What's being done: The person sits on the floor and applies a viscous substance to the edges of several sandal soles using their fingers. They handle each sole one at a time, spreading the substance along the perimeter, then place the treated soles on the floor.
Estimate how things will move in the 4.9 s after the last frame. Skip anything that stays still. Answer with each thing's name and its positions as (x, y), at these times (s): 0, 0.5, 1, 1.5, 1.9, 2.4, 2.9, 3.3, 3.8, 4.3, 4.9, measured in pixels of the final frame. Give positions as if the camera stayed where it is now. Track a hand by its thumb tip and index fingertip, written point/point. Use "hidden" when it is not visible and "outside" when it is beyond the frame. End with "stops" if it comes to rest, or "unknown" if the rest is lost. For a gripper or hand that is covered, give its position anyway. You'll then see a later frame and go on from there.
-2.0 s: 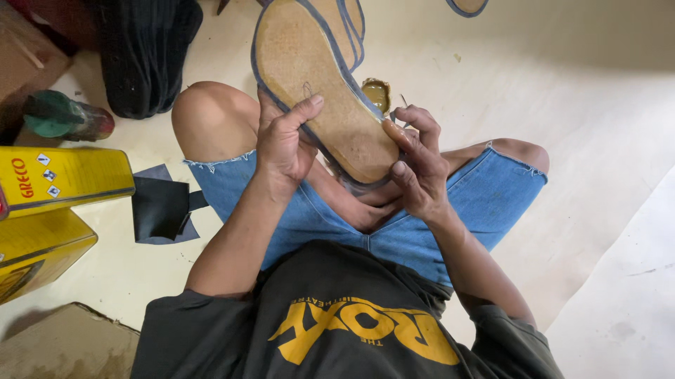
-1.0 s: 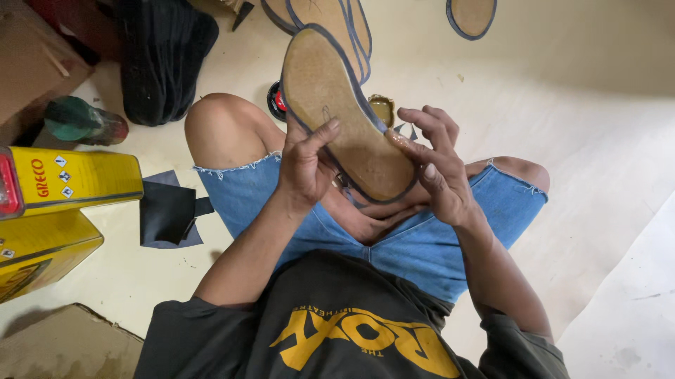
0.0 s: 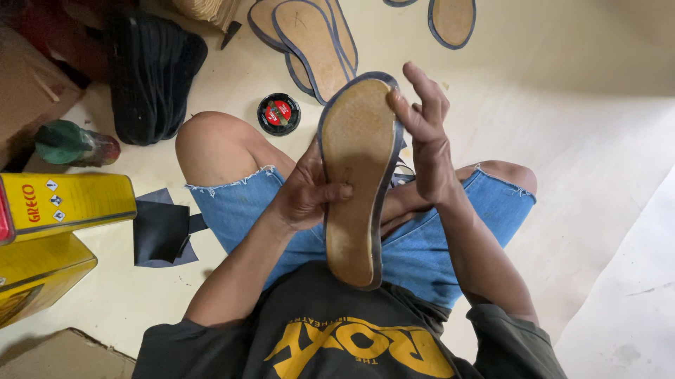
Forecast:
tan sandal sole with gray edging, marked 8: (356, 179) (353, 196) (347, 186) (358, 202) (344, 173) (329, 149) (308, 109) (276, 92) (319, 101) (346, 115) (334, 108)
left hand: (351, 189)/(346, 126) (340, 212)/(349, 144) (340, 202)/(347, 144) (340, 209)/(358, 151) (342, 183)/(338, 139) (320, 148)/(314, 110) (326, 145)/(300, 110) (295, 123)/(266, 90) (331, 136)/(304, 90) (344, 158)/(335, 101) (337, 124)/(323, 88)
right hand: (397, 132)/(393, 96) (469, 112)/(370, 106) (390, 151)/(385, 106) (405, 131)/(397, 115) (401, 143)/(377, 139) (353, 191)/(341, 166) (350, 174)/(373, 113) (369, 121)/(379, 112) (395, 133)/(391, 148) (427, 119)/(395, 92) (395, 176)/(361, 150)

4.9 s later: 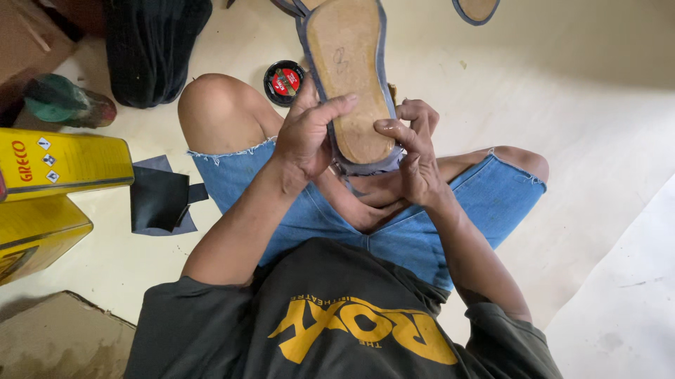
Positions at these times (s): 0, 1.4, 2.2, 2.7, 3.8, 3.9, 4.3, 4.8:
tan sandal sole with gray edging, marked 8: (351, 79) (293, 50) (335, 142) (325, 130) (353, 134) (351, 136) (353, 162) (352, 181)
left hand: (354, 97)/(340, 56) (306, 69)/(286, 54) (330, 168)/(331, 103) (332, 148)/(312, 69) (359, 162)/(351, 67) (355, 161)/(344, 67) (353, 178)/(363, 109) (350, 194)/(374, 123)
right hand: (414, 155)/(378, 126) (406, 156)/(384, 111) (413, 80)/(414, 36) (384, 118)/(392, 88) (407, 174)/(394, 108) (406, 181)/(387, 112) (418, 151)/(392, 67) (414, 165)/(362, 101)

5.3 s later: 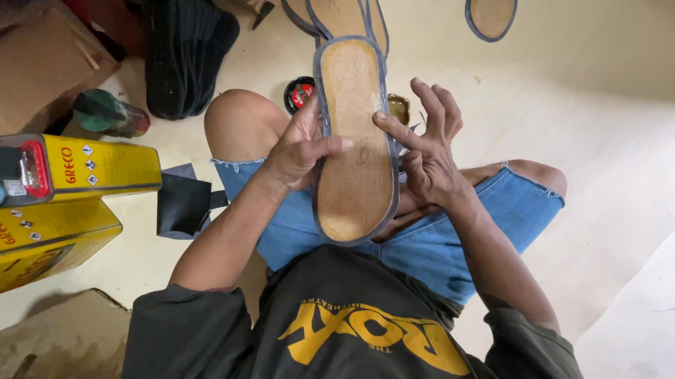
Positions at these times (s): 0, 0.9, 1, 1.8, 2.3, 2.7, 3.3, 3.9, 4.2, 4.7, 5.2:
tan sandal sole with gray edging, marked 8: (355, 140) (316, 84) (313, 78) (444, 65) (554, 16) (549, 12) (557, 18) (537, 34) stops
tan sandal sole with gray edging, marked X: (342, 18) (342, 18) (342, 18) (342, 18) (342, 18) (348, 34) (331, 27) (314, 54) (254, 93) (305, 117) (347, 129)
left hand: (360, 146)/(350, 80) (307, 75)/(271, 69) (308, 71)/(274, 67) (290, 42)/(298, 40) (329, 65)/(323, 55) (358, 44)/(335, 23) (345, 51)/(302, 23) (302, 41)/(286, 5) (260, 113)/(240, 65) (306, 126)/(297, 100) (344, 139)/(345, 113)
right hand: (409, 160)/(378, 116) (373, 155)/(373, 118) (370, 147)/(364, 119) (457, 119)/(529, 78) (544, 50)/(603, 33) (532, 51)/(591, 43) (557, 56)/(591, 58) (409, 128)/(410, 89) (369, 125)/(383, 117) (396, 135)/(408, 98) (434, 104)/(393, 107)

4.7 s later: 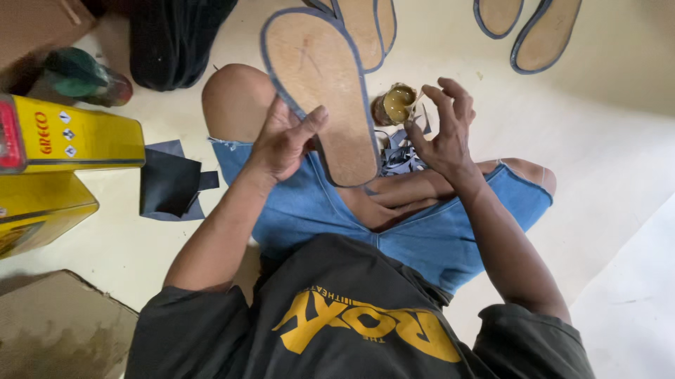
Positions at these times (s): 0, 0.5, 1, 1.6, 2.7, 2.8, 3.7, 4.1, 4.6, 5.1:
tan sandal sole with gray edging, marked X: (325, 97) (371, 114) (371, 112) (353, 87) (381, 73) (388, 75) (442, 158) (449, 124) (431, 133) (402, 103)
left hand: (323, 107)/(314, 78) (364, 124)/(367, 97) (366, 127)/(371, 92) (339, 75)/(336, 62) (398, 85)/(381, 87) (411, 90)/(400, 78) (409, 209)/(432, 170) (438, 172)/(453, 141) (432, 154)/(437, 127) (408, 115)/(407, 96)
right hand: (408, 124)/(425, 87) (472, 95)/(424, 95) (433, 110)/(412, 74) (402, 173)/(415, 120) (423, 142)/(442, 103) (435, 143)/(453, 103) (480, 106)/(499, 76) (458, 136)/(461, 122) (454, 126)/(456, 106) (421, 142)/(428, 125)

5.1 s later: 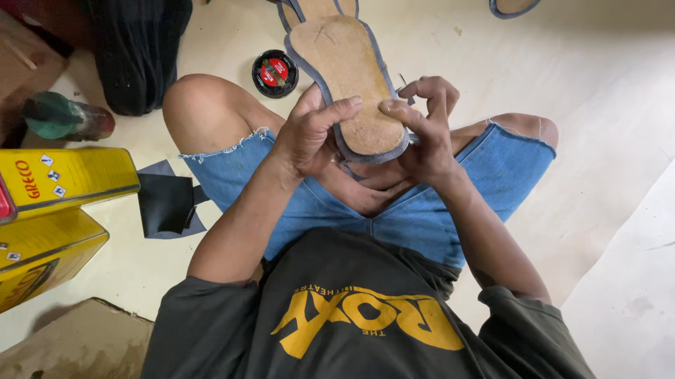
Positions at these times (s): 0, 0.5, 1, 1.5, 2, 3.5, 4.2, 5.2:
tan sandal sole with gray edging, marked X: (350, 87) (297, 62) (327, 57) (312, 119) (311, 108) (353, 122) (355, 171) (286, 95)
left hand: (359, 99)/(358, 78) (329, 57)/(312, 57) (167, 92)/(190, 55) (305, 138)/(296, 80) (312, 134)/(286, 62) (356, 147)/(335, 67) (340, 187)/(364, 99) (277, 99)/(264, 75)
right hand: (383, 123)/(384, 104) (400, 110)/(376, 94) (406, 67)/outside (387, 70)/(377, 64) (370, 102)/(385, 89) (406, 123)/(379, 74) (441, 58)/(367, 79) (360, 88)/(363, 84)

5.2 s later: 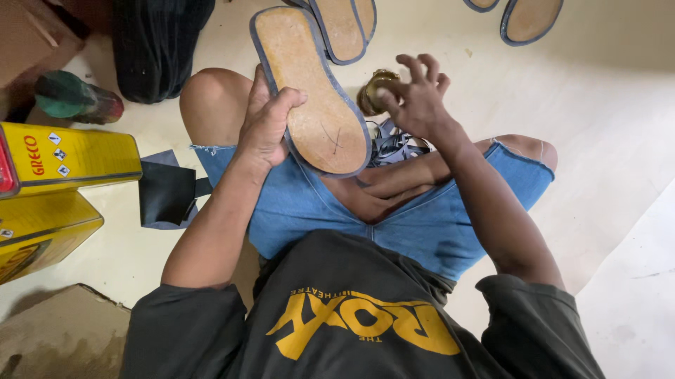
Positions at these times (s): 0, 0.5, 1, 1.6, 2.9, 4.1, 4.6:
tan sandal sole with gray edging, marked X: (309, 93) (314, 61) (352, 67) (331, 50) (353, 76) (338, 63) (334, 66)
left hand: (301, 95)/(289, 71) (313, 76)/(286, 34) (355, 85)/(335, 38) (321, 57)/(294, 30) (343, 80)/(331, 40) (330, 62)/(312, 46) (347, 83)/(310, 51)
right hand: (380, 93)/(380, 91) (402, 103)/(409, 92) (425, 83)/(394, 73) (431, 102)/(435, 59) (480, 81)/(458, 58) (400, 130)/(414, 81) (394, 90)/(457, 45)

